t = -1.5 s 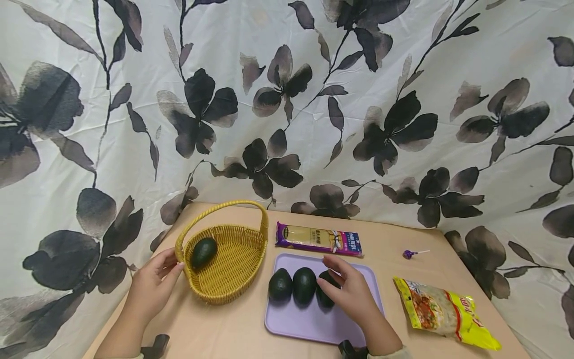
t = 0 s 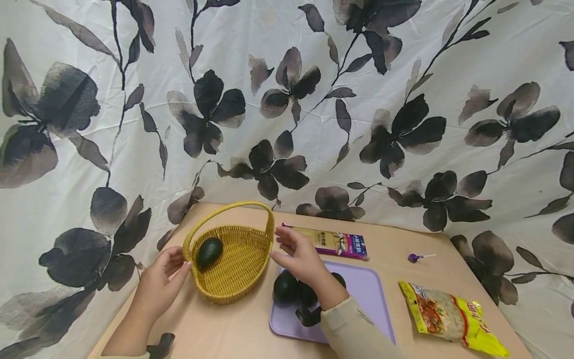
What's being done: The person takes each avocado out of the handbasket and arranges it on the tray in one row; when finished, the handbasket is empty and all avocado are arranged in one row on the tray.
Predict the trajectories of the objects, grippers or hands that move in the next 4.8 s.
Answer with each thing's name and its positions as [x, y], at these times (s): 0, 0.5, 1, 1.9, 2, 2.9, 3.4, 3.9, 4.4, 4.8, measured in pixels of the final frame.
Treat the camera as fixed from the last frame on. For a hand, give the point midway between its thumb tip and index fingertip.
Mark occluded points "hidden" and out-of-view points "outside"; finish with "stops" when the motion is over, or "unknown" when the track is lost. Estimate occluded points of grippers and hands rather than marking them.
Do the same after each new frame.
dark green avocado: [210, 252] [210, 252] [210, 252] [210, 252] [210, 252] [208, 254] [209, 257] [214, 256] [228, 248] [236, 246]
right hand: [270, 242] [253, 242] [235, 241] [214, 244] [211, 246] [200, 256] [200, 258] [204, 257] [221, 248] [230, 246]

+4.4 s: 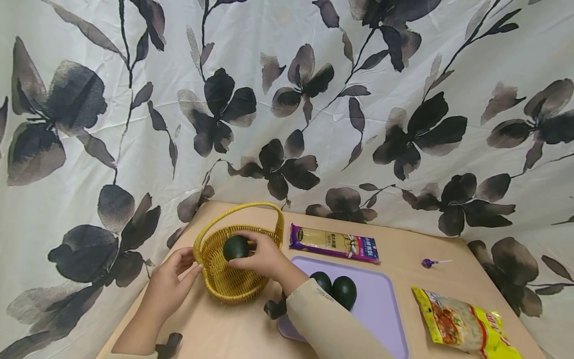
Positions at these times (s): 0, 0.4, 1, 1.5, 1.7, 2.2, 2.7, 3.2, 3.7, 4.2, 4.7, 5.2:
dark green avocado: [236, 249] [243, 247] [264, 250] [286, 252] [292, 253] [309, 259] [327, 264] [345, 268] [360, 271] [372, 276] [370, 290] [370, 297]
right hand: [228, 249] [237, 247] [259, 249] [281, 252] [288, 253] [305, 259] [325, 266] [342, 269] [358, 271] [370, 274] [368, 287] [367, 295]

